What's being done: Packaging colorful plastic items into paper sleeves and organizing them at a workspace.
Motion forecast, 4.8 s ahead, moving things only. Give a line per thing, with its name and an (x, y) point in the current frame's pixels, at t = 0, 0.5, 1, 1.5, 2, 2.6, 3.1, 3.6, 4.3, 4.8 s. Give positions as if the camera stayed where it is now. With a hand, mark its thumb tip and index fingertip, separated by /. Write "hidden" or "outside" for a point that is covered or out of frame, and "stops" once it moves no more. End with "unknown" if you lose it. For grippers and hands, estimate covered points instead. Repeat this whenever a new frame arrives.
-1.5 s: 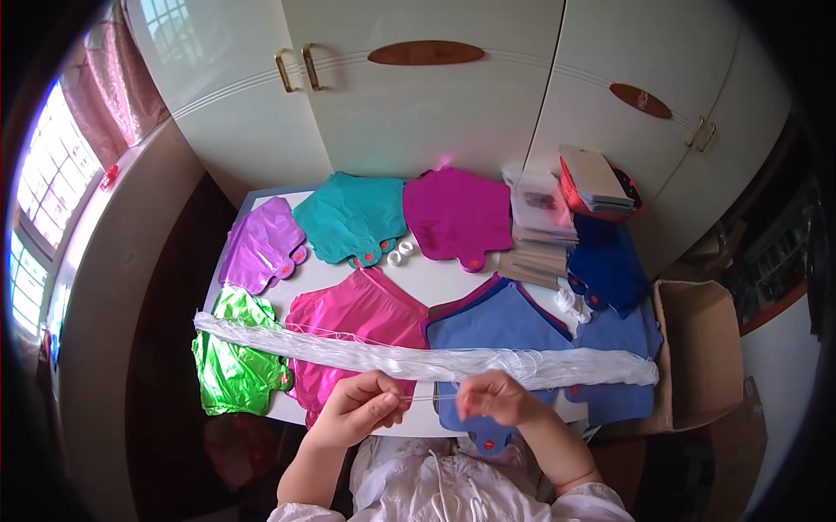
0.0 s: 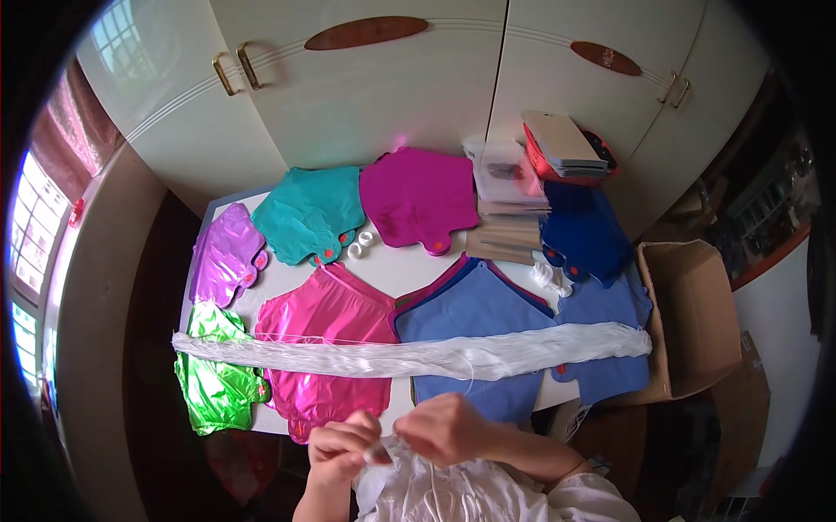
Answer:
long bundle of white ribbon: (411, 359) (411, 359) (411, 359) (414, 358) (432, 357) (425, 354) (408, 355) (401, 359) stops
small coil of white ribbon strand: (379, 449) (380, 393) (426, 374) (190, 368) (151, 347) (142, 341) (72, 350) (359, 453) (376, 445) (400, 461)
left hand: (370, 459)/(382, 450) (390, 423)/(389, 394) (420, 391)/(423, 376) (182, 379)/(189, 374) (135, 361)/(136, 357) (129, 355)/(128, 347) (71, 360)/(71, 348) (353, 465)/(350, 452) (377, 464)/(379, 452) (391, 461)/(397, 457)
right hand: (409, 436)/(407, 430) (436, 399)/(436, 401) (445, 389)/(448, 389) (488, 356)/(494, 355) (650, 372)/(656, 347) (651, 319)/(649, 308) (649, 322)/(645, 312) (364, 461)/(330, 390) (398, 421)/(396, 420) (416, 432)/(411, 428)

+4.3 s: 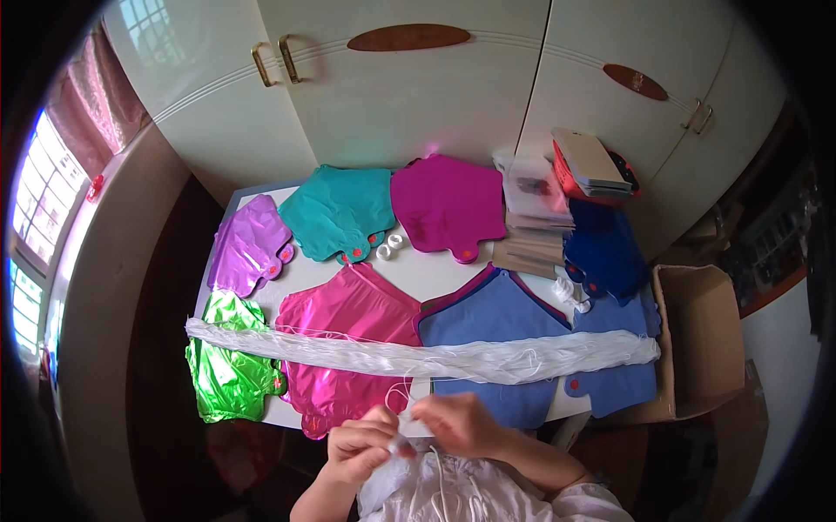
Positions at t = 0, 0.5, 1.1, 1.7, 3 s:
small coil of white ribbon strand: (397, 444) (418, 461) (400, 446) (221, 409) (383, 420)
left hand: (396, 463)/(401, 450) (410, 460)/(416, 456) (391, 458)/(406, 453) (215, 421)/(212, 420) (382, 433)/(395, 423)
right hand: (419, 422)/(418, 420) (436, 434)/(432, 429) (434, 427)/(431, 421) (483, 348)/(492, 354) (415, 424)/(415, 424)

